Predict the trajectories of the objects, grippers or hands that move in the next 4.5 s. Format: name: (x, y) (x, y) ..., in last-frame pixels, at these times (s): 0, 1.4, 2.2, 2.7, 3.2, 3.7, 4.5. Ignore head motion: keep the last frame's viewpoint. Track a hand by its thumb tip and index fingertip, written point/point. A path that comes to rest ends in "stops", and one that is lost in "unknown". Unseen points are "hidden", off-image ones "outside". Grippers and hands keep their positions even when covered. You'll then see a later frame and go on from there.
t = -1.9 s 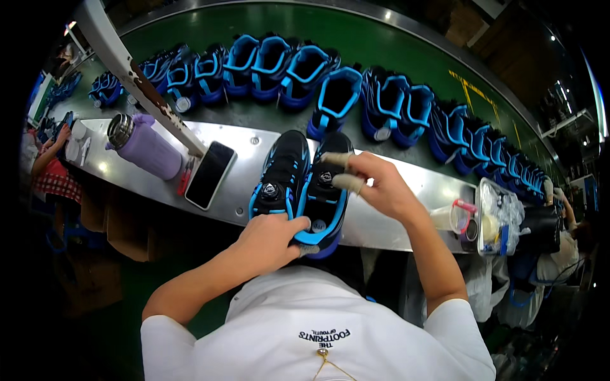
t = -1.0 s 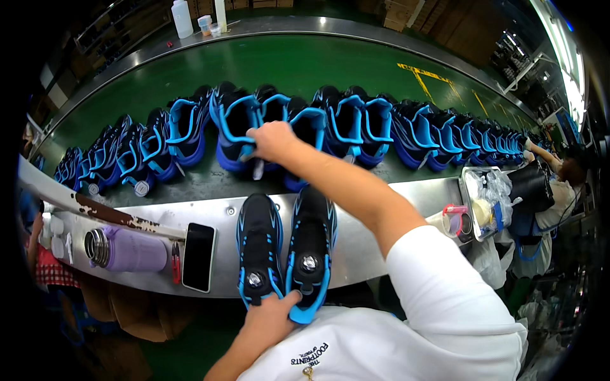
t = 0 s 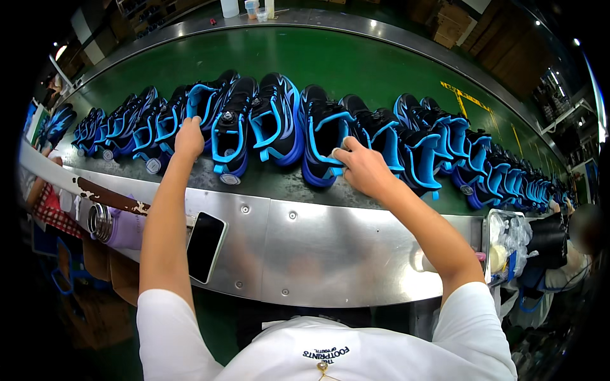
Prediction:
black and blue sneaker: (322, 135) (161, 284) (167, 267) (168, 286) (166, 285) (172, 282) (174, 284)
black and blue sneaker: (362, 131) (141, 329) (167, 328) (155, 345) (153, 338) (162, 336) (166, 335)
left hand: (195, 129)/(198, 122) (120, 316)/(120, 311) (145, 321)/(149, 315) (138, 325)/(139, 318) (142, 325)/(139, 313) (149, 323)/(149, 304) (146, 314)/(145, 301)
right hand: (342, 171)/(334, 157) (162, 324)/(148, 299) (181, 342)/(163, 327) (176, 356)/(165, 345) (169, 346)/(163, 335) (178, 346)/(167, 330) (181, 342)/(171, 326)

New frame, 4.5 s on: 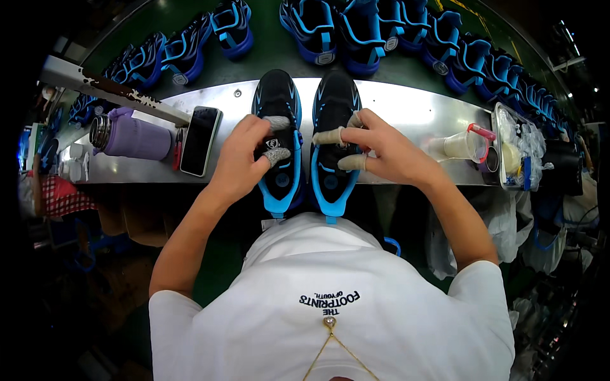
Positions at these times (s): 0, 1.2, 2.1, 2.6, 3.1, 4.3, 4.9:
black and blue sneaker: (277, 141) (272, 141) (272, 141) (267, 141) (277, 144) (306, 141) (276, 133)
black and blue sneaker: (335, 143) (333, 140) (333, 148) (350, 153) (350, 153) (350, 153) (338, 153)
black and blue sneaker: (359, 36) (359, 36) (359, 36) (359, 36) (359, 36) (359, 36) (330, 36)
left hand: (271, 154)/(277, 129) (332, 176)/(343, 167) (306, 189)/(323, 191) (255, 176)/(268, 169) (268, 172)/(281, 165) (322, 202)/(329, 184) (316, 194)/(304, 194)
right hand: (341, 162)/(330, 141) (326, 155)/(302, 131) (316, 156)/(288, 114) (254, 167)/(230, 149) (264, 149)/(231, 134) (392, 117)/(386, 92) (328, 44)/(326, 14)

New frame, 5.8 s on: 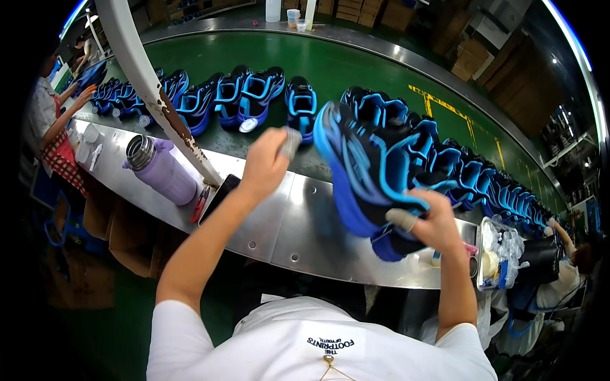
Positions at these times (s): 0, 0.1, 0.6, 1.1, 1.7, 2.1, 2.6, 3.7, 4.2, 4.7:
black and blue sneaker: (362, 171) (342, 205) (308, 220) (305, 222) (313, 235) (316, 232) (321, 225) (322, 227) (328, 233) (339, 237)
black and blue sneaker: (405, 195) (384, 224) (352, 233) (347, 234) (353, 247) (353, 240) (351, 234) (354, 237) stops
left hand: (285, 148)/(292, 135) (299, 202)/(297, 179) (316, 239)/(325, 220) (333, 257)/(334, 250) (332, 271)/(343, 255) (342, 249)/(341, 237) (345, 242)/(353, 230) (343, 239)/(348, 221) (353, 239)/(360, 229) (381, 275)/(384, 272)
right hand: (388, 219)/(399, 208) (362, 252)/(376, 231) (377, 257)/(373, 227) (370, 264)/(362, 252) (370, 293)/(362, 275) (384, 272)/(374, 260) (377, 259)/(373, 245) (380, 266)/(377, 251) (376, 262)/(374, 246) (383, 257)/(368, 237)

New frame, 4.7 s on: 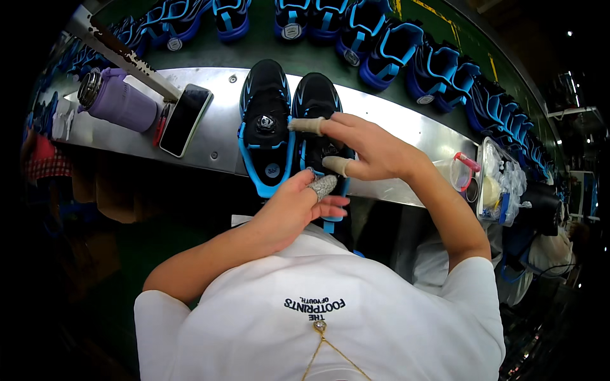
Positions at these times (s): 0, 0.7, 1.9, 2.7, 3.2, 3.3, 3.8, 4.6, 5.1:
black and blue sneaker: (266, 129) (266, 129) (266, 129) (314, 150) (329, 157) (330, 157) (339, 158) (350, 162) (363, 163)
black and blue sneaker: (321, 148) (339, 151) (375, 171) (386, 180) (393, 185) (394, 184) (400, 182) (414, 190) (414, 190)
left hand: (330, 187)/(339, 183) (340, 190)/(352, 180) (380, 218)/(390, 206) (337, 162)/(338, 130) (354, 174)/(354, 134) (357, 175)/(360, 136) (359, 176)/(368, 144) (355, 199)/(364, 190) (372, 198)/(380, 191)
right hand: (331, 158)/(300, 125) (341, 169)/(309, 139) (390, 194)/(368, 164) (397, 145)/(385, 118) (402, 144)/(389, 121) (402, 144)/(386, 121) (399, 138)/(383, 120) (360, 175)/(330, 152) (371, 180)/(345, 162)

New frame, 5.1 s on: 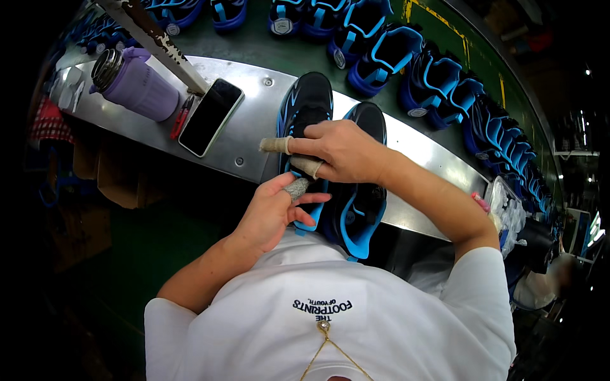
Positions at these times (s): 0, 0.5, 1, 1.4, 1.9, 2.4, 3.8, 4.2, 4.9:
black and blue sneaker: (304, 150) (315, 153) (332, 135) (276, 115) (277, 108) (273, 85) outside stops
black and blue sneaker: (359, 183) (359, 183) (380, 182) (330, 175) (334, 159) (316, 157) (288, 4) stops
black and blue sneaker: (286, 17) (286, 17) (286, 17) (286, 17) outside outside (370, 221) (369, 209) (368, 195)
black and blue sneaker: (322, 19) (322, 19) (322, 19) (322, 19) outside (380, 10) (430, 230) (416, 209) (424, 201)
black and blue sneaker: (384, 60) (384, 60) (409, 50) (418, 53) stops
left hand: (302, 182)/(316, 178) (316, 192)/(328, 190) (369, 221)/(378, 157) (290, 200)/(300, 163) (282, 194)/(297, 138) (272, 151)/(287, 122) (376, 299)/(403, 284) (364, 218)/(373, 158) (348, 210)/(376, 199)
right hand: (305, 165)/(279, 146) (311, 170)/(287, 136) (389, 79)/(382, 60) (347, 6)/outside outside outside (396, 350)/(366, 340) (409, 225)/(425, 177) (429, 208)/(423, 195)

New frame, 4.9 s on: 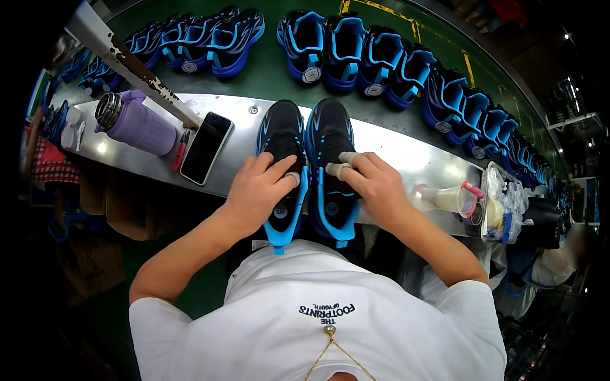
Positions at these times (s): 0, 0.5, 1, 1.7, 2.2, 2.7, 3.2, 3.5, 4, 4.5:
black and blue sneaker: (282, 173) (292, 163) (294, 171) (292, 193) (301, 166) (304, 164) (309, 165) (309, 165) (309, 165) (329, 172)
black and blue sneaker: (332, 170) (343, 162) (349, 169) (348, 199) (356, 168) (362, 166) (359, 170) (365, 171) (373, 173) (384, 177)
left hand: (274, 190)/(292, 177) (291, 190)/(302, 178) (301, 190)/(305, 178) (303, 217)/(312, 192) (306, 182)/(311, 156) (313, 180)/(318, 157) (354, 204)/(362, 199) (363, 198)/(370, 194) (372, 199)/(378, 194) (354, 196)/(351, 175)
right hand: (353, 181)/(335, 167) (348, 189)/(338, 174) (354, 187)/(353, 164) (366, 221)/(359, 198) (366, 184)/(359, 162) (362, 187)/(360, 169) (365, 188)/(358, 167) (370, 185)/(368, 167) (372, 188)/(377, 170) (384, 186)/(383, 165)

